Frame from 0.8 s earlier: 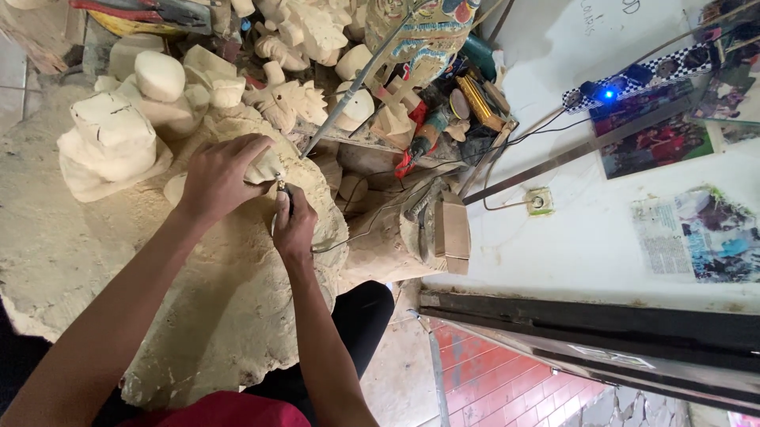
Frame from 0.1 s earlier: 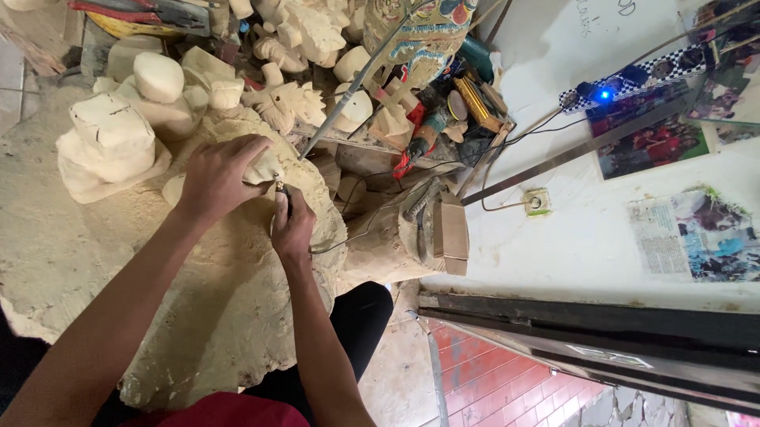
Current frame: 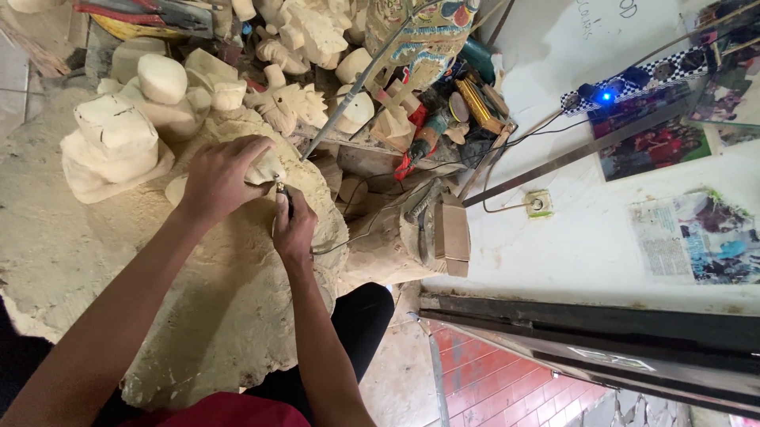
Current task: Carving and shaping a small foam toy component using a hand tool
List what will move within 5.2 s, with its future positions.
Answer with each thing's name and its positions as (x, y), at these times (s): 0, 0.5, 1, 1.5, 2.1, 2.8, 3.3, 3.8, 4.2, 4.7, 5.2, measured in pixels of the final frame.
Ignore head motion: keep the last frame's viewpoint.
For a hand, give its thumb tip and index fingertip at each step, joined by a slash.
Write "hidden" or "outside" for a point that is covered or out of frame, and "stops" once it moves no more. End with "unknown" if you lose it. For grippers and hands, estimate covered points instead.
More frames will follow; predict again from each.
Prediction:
handheld rotary carving tool: (284, 199) (304, 199) (293, 204) (291, 200) (284, 205) (296, 200) (287, 201) (285, 198) (290, 201) stops
left hand: (270, 183)/(272, 144) (255, 185)/(264, 141) (259, 183)/(257, 138) (261, 189)/(267, 143) (260, 192)/(266, 144) (261, 189)/(264, 143) (260, 190)/(265, 143) (263, 184)/(266, 134) (260, 188)/(263, 142) (262, 192)/(267, 145) (259, 202)/(270, 152)
right hand: (281, 195)/(278, 189) (298, 190)/(294, 190) (291, 194)/(288, 189) (290, 195)/(285, 189) (280, 200)/(278, 194) (293, 193)/(289, 186) (283, 197)/(282, 190) (280, 193)/(282, 184) (288, 196)/(288, 186) (290, 196)/(289, 189) (294, 200)/(290, 192)

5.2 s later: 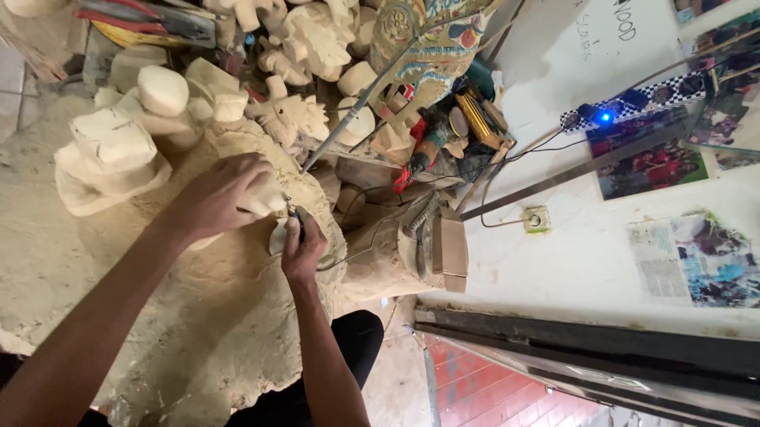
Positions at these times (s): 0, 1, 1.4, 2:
left hand: (259, 219)/(272, 168) (257, 220)/(259, 169) (265, 206)/(261, 162) (259, 203)/(260, 157)

